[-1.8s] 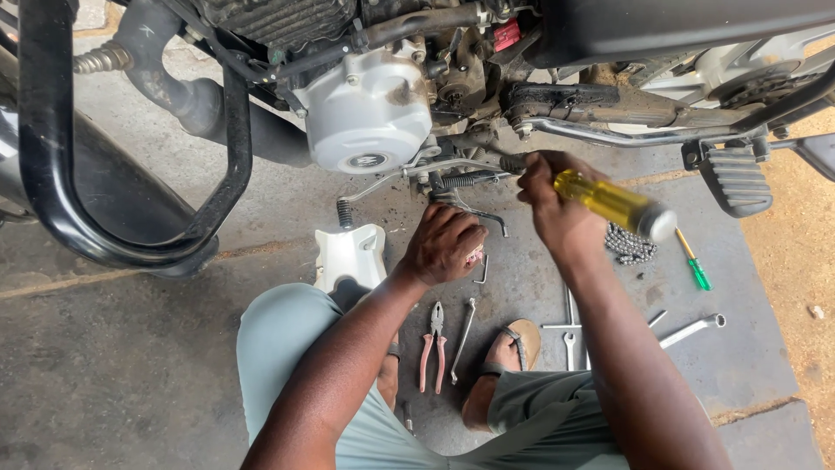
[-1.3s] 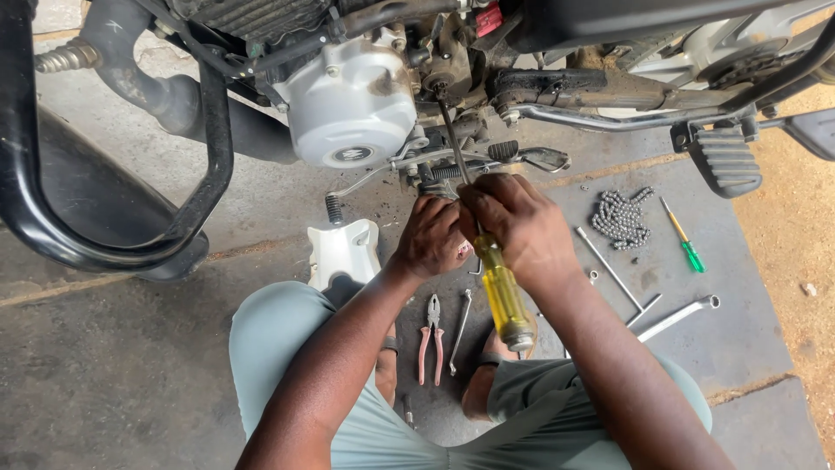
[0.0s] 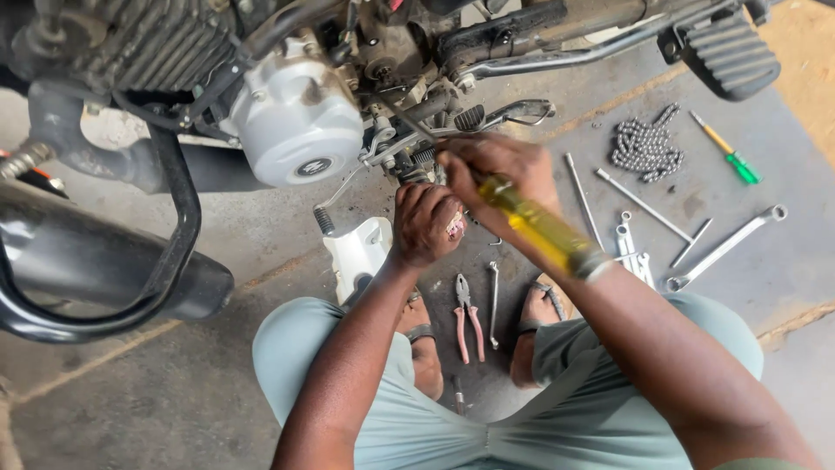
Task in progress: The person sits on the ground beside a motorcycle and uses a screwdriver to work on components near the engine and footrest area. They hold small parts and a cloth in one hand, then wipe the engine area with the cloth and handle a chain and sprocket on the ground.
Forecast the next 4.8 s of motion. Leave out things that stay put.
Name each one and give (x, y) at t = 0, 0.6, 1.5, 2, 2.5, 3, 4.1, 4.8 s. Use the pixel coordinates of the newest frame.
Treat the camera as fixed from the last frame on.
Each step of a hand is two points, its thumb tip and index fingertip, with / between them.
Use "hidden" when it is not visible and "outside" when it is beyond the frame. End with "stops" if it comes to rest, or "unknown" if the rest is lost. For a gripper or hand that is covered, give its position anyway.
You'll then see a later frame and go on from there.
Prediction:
large yellow-handled screwdriver: (501, 196) (506, 178) (503, 206) (464, 243) (803, 69) (704, 113) (609, 101) (680, 103)
left hand: (462, 213)/(454, 201) (458, 211)/(451, 199) (464, 208)/(451, 187) (462, 218)/(435, 191) (453, 209)/(453, 199) stops
right hand: (447, 161)/(445, 155) (450, 144)/(449, 134) (454, 164)/(446, 150) (437, 215)/(430, 179) (695, 51)/(676, 48) (676, 44)/(665, 40) (611, 66)/(608, 42) (660, 59)/(653, 49)

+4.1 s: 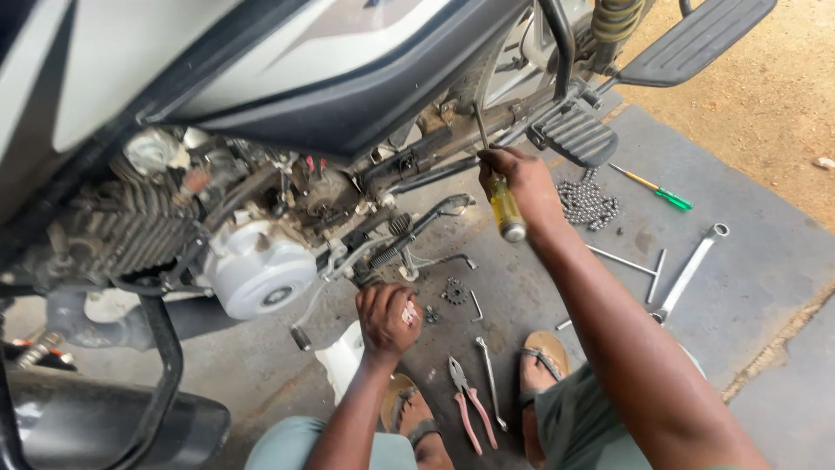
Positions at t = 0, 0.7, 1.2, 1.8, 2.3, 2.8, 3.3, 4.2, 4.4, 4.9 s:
large yellow-handled screwdriver: (498, 189) (548, 182) (573, 165) (628, 179) (600, 195) (579, 206) (560, 221) (538, 222) (533, 196) (536, 214)
right hand: (490, 166)/(483, 150) (519, 156)/(515, 148) (540, 142)/(533, 144) (599, 152)/(584, 152) (565, 168)/(557, 168) (544, 172)/(540, 169) (530, 179)/(526, 173) (518, 195)/(512, 181) (521, 176)/(517, 161) (507, 184)/(501, 177)

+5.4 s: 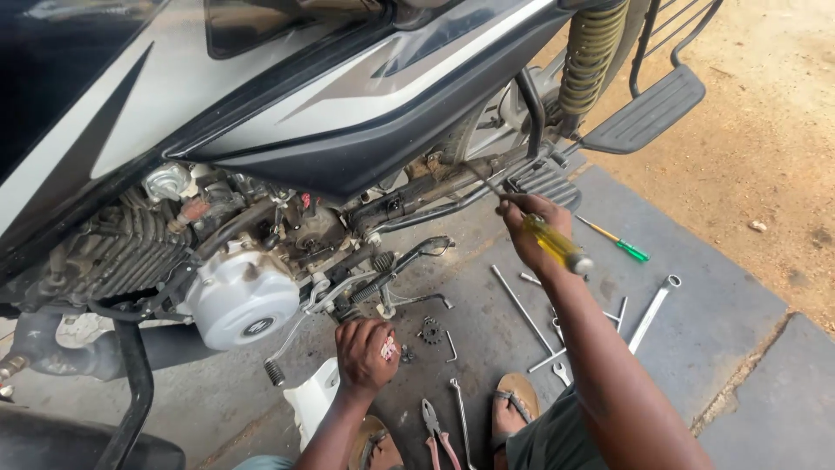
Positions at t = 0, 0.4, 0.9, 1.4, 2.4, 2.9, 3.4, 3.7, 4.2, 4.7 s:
large yellow-handled screwdriver: (535, 226) (530, 211) (513, 229) (509, 234) (540, 225) (568, 212) (472, 290) (559, 218) (564, 165) (528, 126)
right hand: (504, 206)/(502, 198) (493, 189)/(487, 191) (486, 202)/(484, 199) (480, 206)/(479, 198) (498, 203)/(491, 205) (517, 196)/(509, 196) (435, 256)/(435, 251) (510, 192)/(506, 194) (528, 162)/(519, 165) (486, 132)/(480, 139)

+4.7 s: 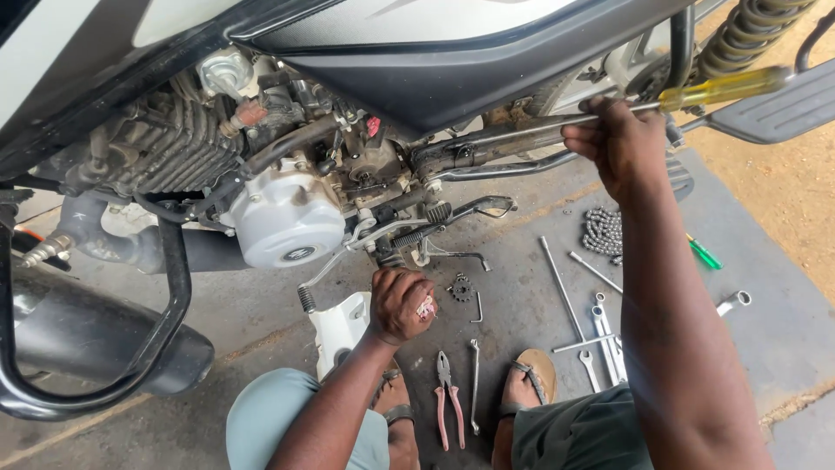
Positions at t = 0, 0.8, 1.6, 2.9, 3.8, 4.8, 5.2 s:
large yellow-handled screwdriver: (668, 101) (614, 276) (487, 336) (503, 346) stops
pink and white rag: (425, 307) (428, 294) (427, 290) (491, 126) (494, 127) (550, 113) (583, 102)
left hand: (432, 297)/(430, 282) (431, 291)/(431, 274) (430, 284)/(432, 264) (464, 274)/(449, 245) (457, 272)/(447, 249) stops
right hand: (604, 97)/(591, 104) (551, 258)/(543, 258) (465, 352)/(464, 368) (501, 120)/(499, 104) (515, 138)/(491, 130) (564, 96)/(560, 100) (581, 108)/(569, 102)

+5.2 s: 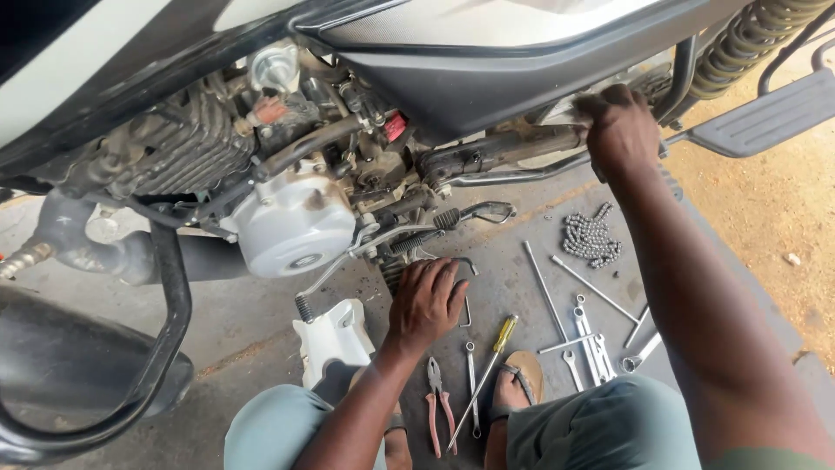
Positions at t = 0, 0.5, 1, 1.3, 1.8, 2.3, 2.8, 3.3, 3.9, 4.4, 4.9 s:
pink and white rag: (583, 111) (546, 120) (520, 127) (585, 130) (513, 139) (439, 156) (556, 121) (585, 125) (586, 111) (554, 168) (546, 161)
right hand: (582, 117)/(569, 111) (582, 107)/(578, 102) (543, 119)/(546, 118) (599, 134)/(604, 105) (526, 150)/(528, 134) (416, 205)/(395, 191) (571, 91)/(571, 100) (578, 120)/(590, 125) (618, 99)/(613, 79) (604, 181)/(599, 169) (540, 183)/(543, 152)

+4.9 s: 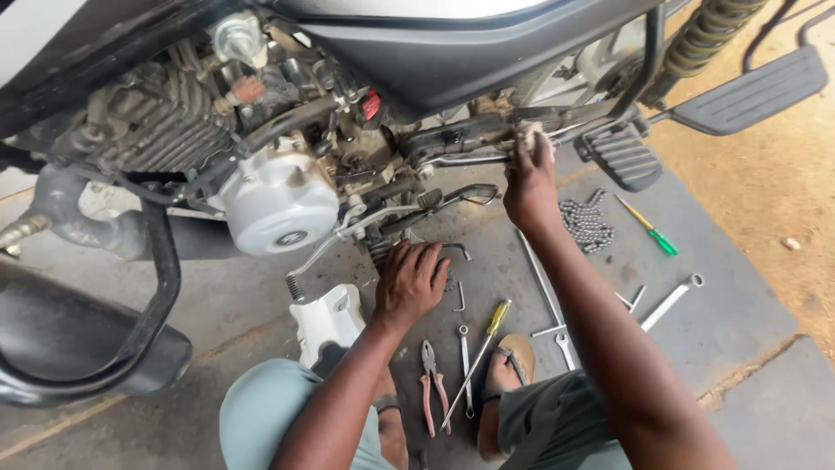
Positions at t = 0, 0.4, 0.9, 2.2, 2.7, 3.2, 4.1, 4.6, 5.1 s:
pink and white rag: (528, 137) (534, 122) (366, 187) (370, 183) (297, 160) (352, 151) (336, 117) (413, 184) (346, 147)
right hand: (523, 159)/(524, 128) (524, 157)/(527, 131) (385, 173)/(383, 167) (392, 191)/(375, 170) (316, 210)/(287, 188) (362, 164)/(360, 123) (324, 140)/(316, 120) (422, 190)/(410, 168) (344, 171)/(331, 150)

